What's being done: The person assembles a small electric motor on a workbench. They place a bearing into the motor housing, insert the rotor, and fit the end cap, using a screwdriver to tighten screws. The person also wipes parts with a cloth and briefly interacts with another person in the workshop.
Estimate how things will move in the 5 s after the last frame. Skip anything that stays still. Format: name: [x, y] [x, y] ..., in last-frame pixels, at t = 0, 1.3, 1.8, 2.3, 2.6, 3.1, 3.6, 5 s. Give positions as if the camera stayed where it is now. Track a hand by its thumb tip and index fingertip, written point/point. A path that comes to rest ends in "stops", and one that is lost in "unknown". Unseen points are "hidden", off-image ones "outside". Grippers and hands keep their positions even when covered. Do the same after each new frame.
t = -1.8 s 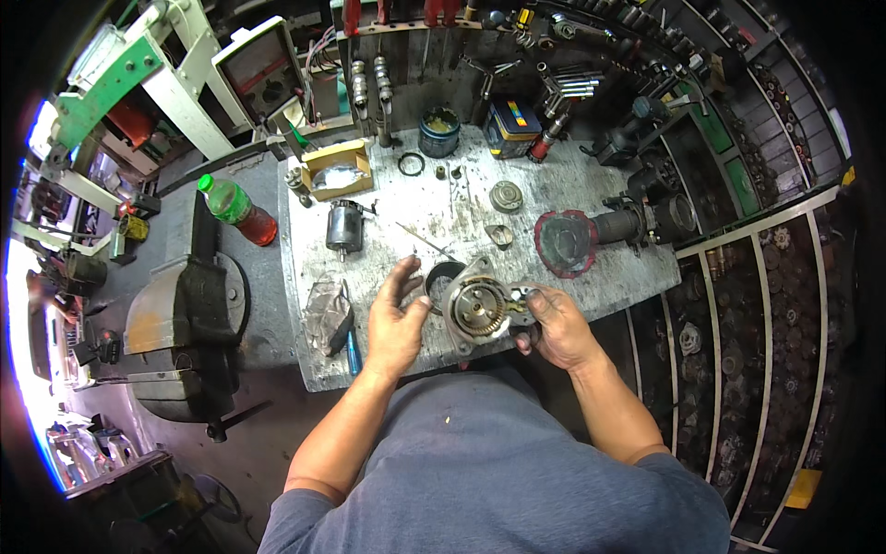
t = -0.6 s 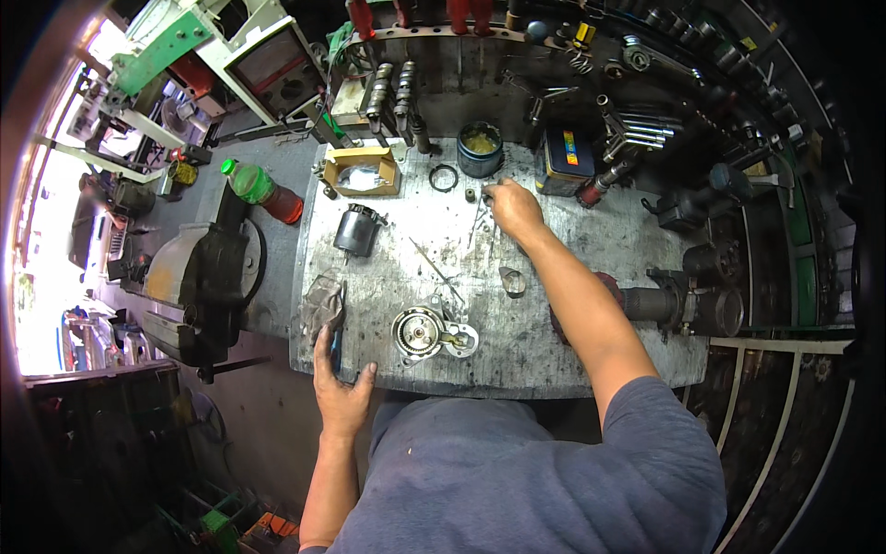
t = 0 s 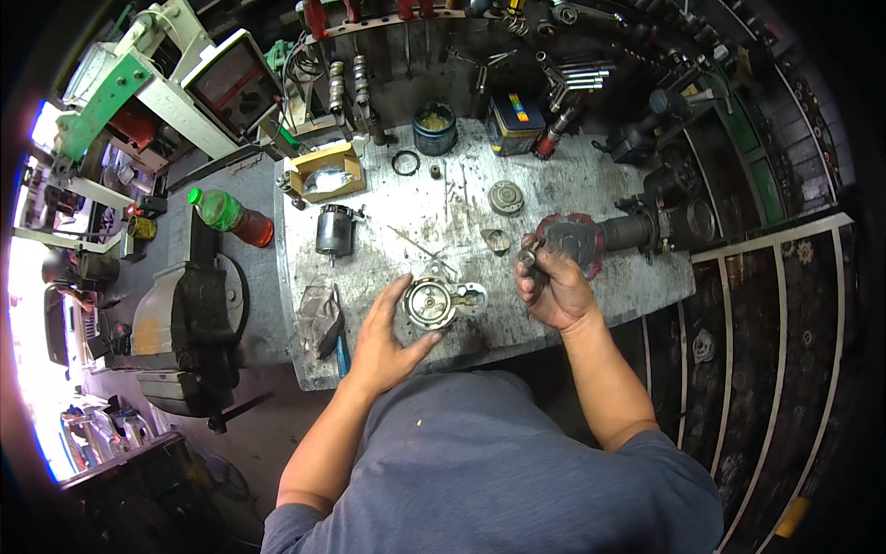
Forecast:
black rubber ring: [406, 162] [406, 162] [406, 162] [396, 159] [408, 183] [504, 271] [493, 275] [493, 275]
small dark plug: [527, 259] [470, 288] [461, 292] hidden hidden hidden hidden hidden
stack of small gears: [435, 172] [435, 172] [435, 172] [435, 172] [435, 172] [435, 172] [425, 160] [348, 301]
left hand: [435, 337]/[404, 278] [448, 330]/[422, 271] [454, 317]/[414, 266] [389, 338]/[336, 322] [360, 342]/[329, 323] [407, 317]/[394, 290] [372, 350]/[349, 330] [347, 294]/[350, 280]
right hand: [541, 249]/[525, 241] [477, 293]/[479, 274] [460, 306]/[462, 290] [402, 179]/[404, 177] [424, 189]/[418, 179] [518, 259]/[510, 248] [440, 173]/[434, 167] [440, 294]/[431, 277]

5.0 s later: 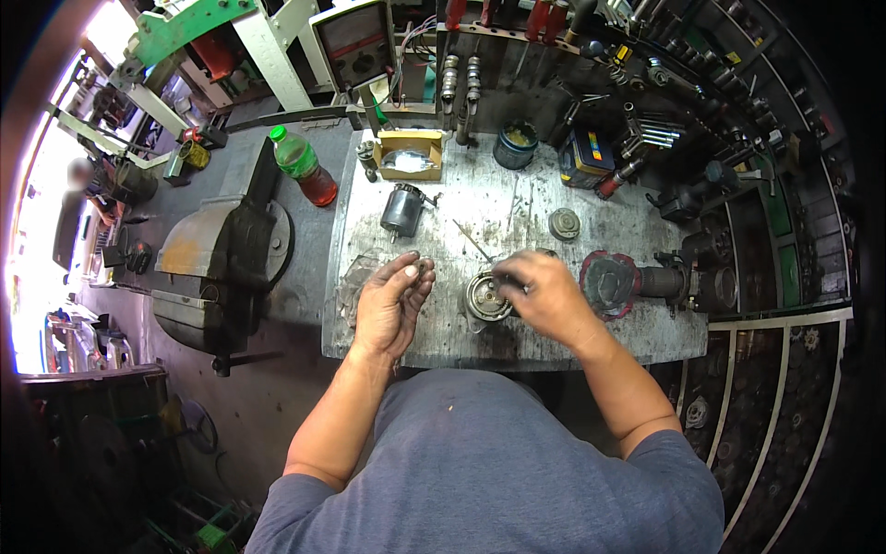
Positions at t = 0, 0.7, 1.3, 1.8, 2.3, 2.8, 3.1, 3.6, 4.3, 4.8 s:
stack of small gears: [414, 274] [459, 343] hidden hidden hidden [477, 367] hidden hidden hidden hidden
left hand: [412, 268]/[414, 257] [447, 331]/[448, 330] [424, 333]/[425, 314] [425, 334]/[430, 315] [451, 344]/[450, 318] [477, 366]/[469, 313] [449, 316]/[426, 278] [414, 312]/[400, 289] [380, 336]/[362, 321] [462, 334]/[435, 278]
right hand: [500, 290]/[497, 272] [479, 341]/[467, 316] [500, 289]/[495, 275] [495, 284]/[495, 273] [494, 281]/[501, 263] [479, 369]/[469, 348] [503, 309]/[503, 298] [506, 323]/[504, 309] [535, 161]/[526, 143] [509, 321]/[501, 283]

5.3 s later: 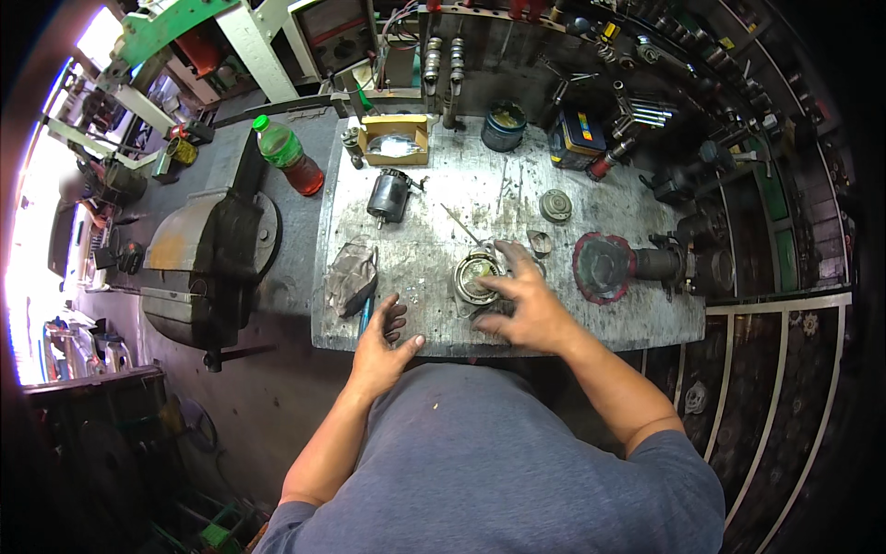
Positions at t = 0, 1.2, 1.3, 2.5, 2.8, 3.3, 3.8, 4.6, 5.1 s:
black rubber ring: hidden hidden hidden [541, 273] [555, 268] [508, 286] [483, 276] stops
left hand: [421, 340]/[394, 296] [424, 338]/[404, 301] [424, 335]/[405, 298] [419, 310]/[401, 274] [416, 296]/[397, 261] [423, 285]/[413, 247] [461, 287]/[450, 243] [464, 268]/[449, 241] [466, 296]/[448, 250]
right hand: [475, 326]/[479, 277] [494, 339]/[492, 294] [493, 338]/[492, 292] [543, 273]/[560, 249] [560, 270]/[582, 236] [516, 297]/[543, 257] [501, 292]/[525, 249] [484, 273]/[499, 240] [491, 295]/[492, 247]

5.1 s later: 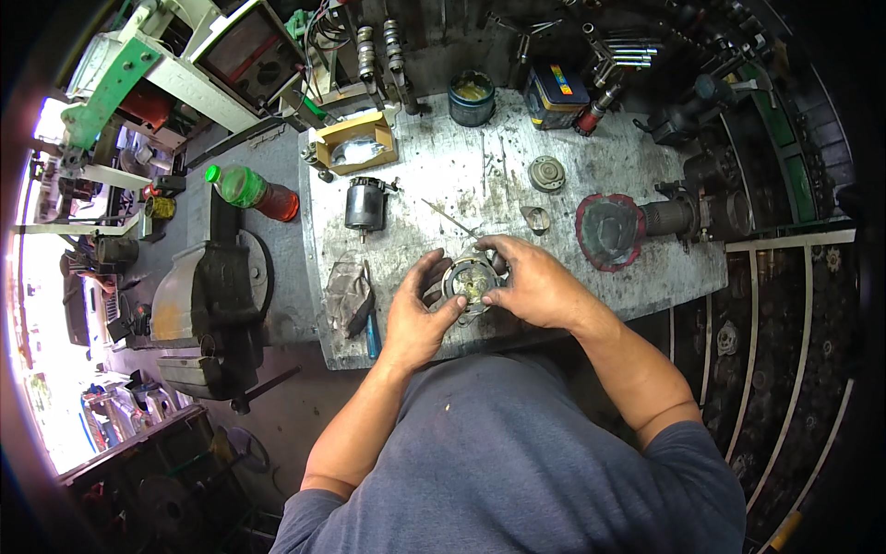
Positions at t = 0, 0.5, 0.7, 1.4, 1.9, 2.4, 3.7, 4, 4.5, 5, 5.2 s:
dirty grey cloth: [349, 296] [349, 296] [349, 296] [349, 296] [349, 296] [349, 296] [349, 296] [347, 285] [329, 289] [345, 317] [341, 338]
left hand: [463, 300]/[436, 253] [447, 290]/[436, 258] [455, 293]/[440, 254] [455, 301]/[441, 252] [453, 301]/[443, 251] [462, 300]/[455, 257] [460, 270]/[446, 229] [367, 293]/[344, 275] [328, 300]/[315, 296] [374, 342]/[340, 311] [349, 342]/[334, 324]
right hand: [488, 296]/[480, 243] [473, 295]/[470, 240] [469, 301]/[465, 246] [471, 302]/[467, 249] [470, 303]/[465, 265] [473, 303]/[478, 271] [498, 266]/[515, 223] [568, 231]/[575, 203] [558, 198]/[564, 167] [332, 343]/[326, 362] [332, 369]/[326, 379]

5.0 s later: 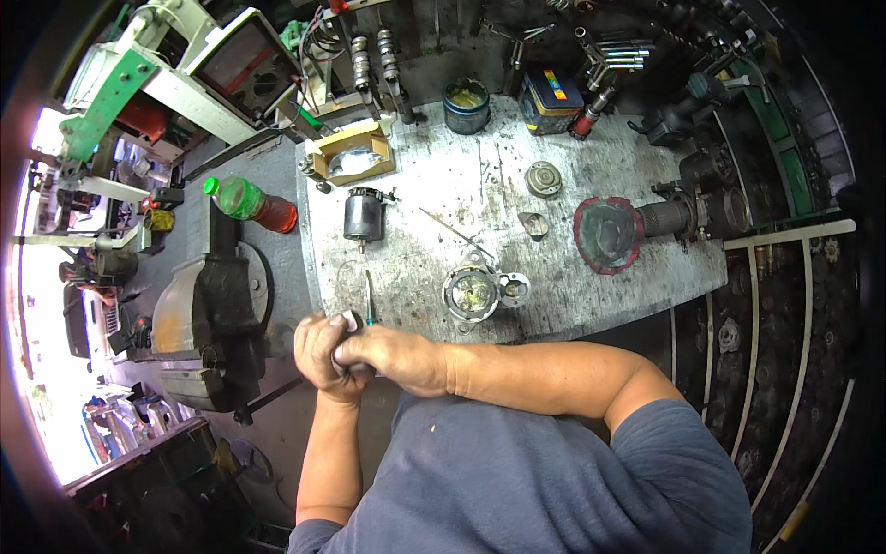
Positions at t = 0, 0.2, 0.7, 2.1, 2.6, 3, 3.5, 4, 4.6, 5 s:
dirty grey cloth: [346, 327] [343, 350] [343, 308] stops
long steel bolt: [500, 169] [500, 169] [500, 169] [500, 169] [500, 169] [500, 169] [500, 169] [501, 166] [552, 240] [501, 295]
left hand: [376, 352]/[341, 321] [351, 352]/[336, 335] [345, 314]/[325, 293] [336, 354]/[291, 330] [325, 382]/[283, 362] [357, 367]/[317, 341] [356, 385]/[325, 360] [354, 382]/[320, 359] [359, 388]/[326, 367] [354, 378]/[322, 356]
right hand: [334, 354]/[328, 373] [335, 380]/[329, 390] [523, 273]/[512, 221] [482, 143]/[492, 145] [484, 157]/[487, 156] [483, 306]/[477, 288] [495, 294]/[482, 280] [509, 178]/[508, 170] [516, 256]/[509, 243] [493, 305]/[481, 288]

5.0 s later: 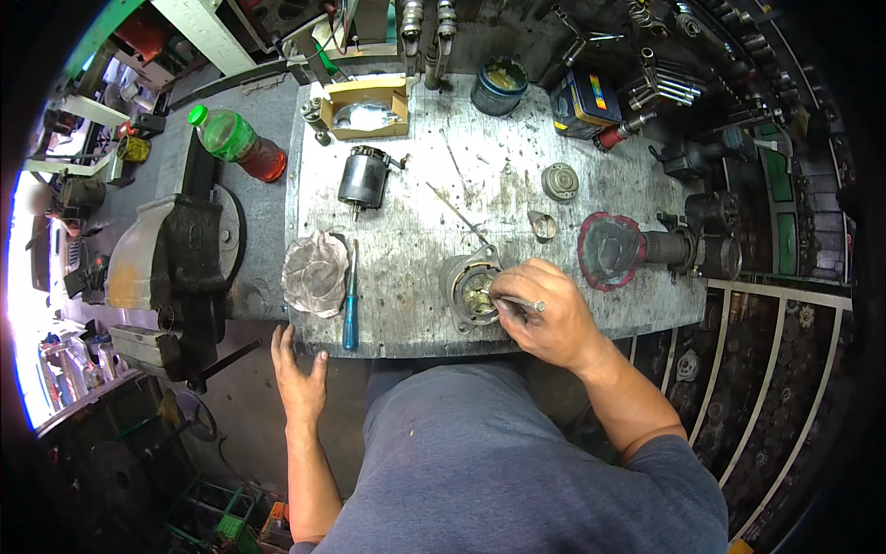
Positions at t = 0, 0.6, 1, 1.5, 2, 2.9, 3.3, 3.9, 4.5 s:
aluminium starter gear housing: [475, 291] [475, 291] [475, 291] [475, 291] [475, 291] [487, 290] [488, 291] [495, 285] [493, 280]
black cylindrical motor body: [364, 177] [364, 177] [364, 177] [358, 181] [381, 220] [405, 243] [428, 274] [460, 291] [477, 293]
long steel bolt: [518, 302] [514, 303] [537, 185] [519, 196] stops
left hand: [322, 354]/[291, 326] [322, 364]/[291, 334] [325, 324]/[291, 288] [366, 175]/[339, 158] [338, 204]/[369, 177] [377, 229]/[387, 198] [422, 271]/[415, 225] [482, 297]/[404, 238] [491, 309]/[436, 242]
right hand: [501, 308]/[496, 290] [501, 304]/[496, 287] [532, 212]/[535, 208] [560, 254]/[570, 228] [544, 282]/[555, 240] [510, 311]/[518, 255] [504, 313]/[514, 255] [496, 308]/[504, 254] [487, 309]/[494, 252]

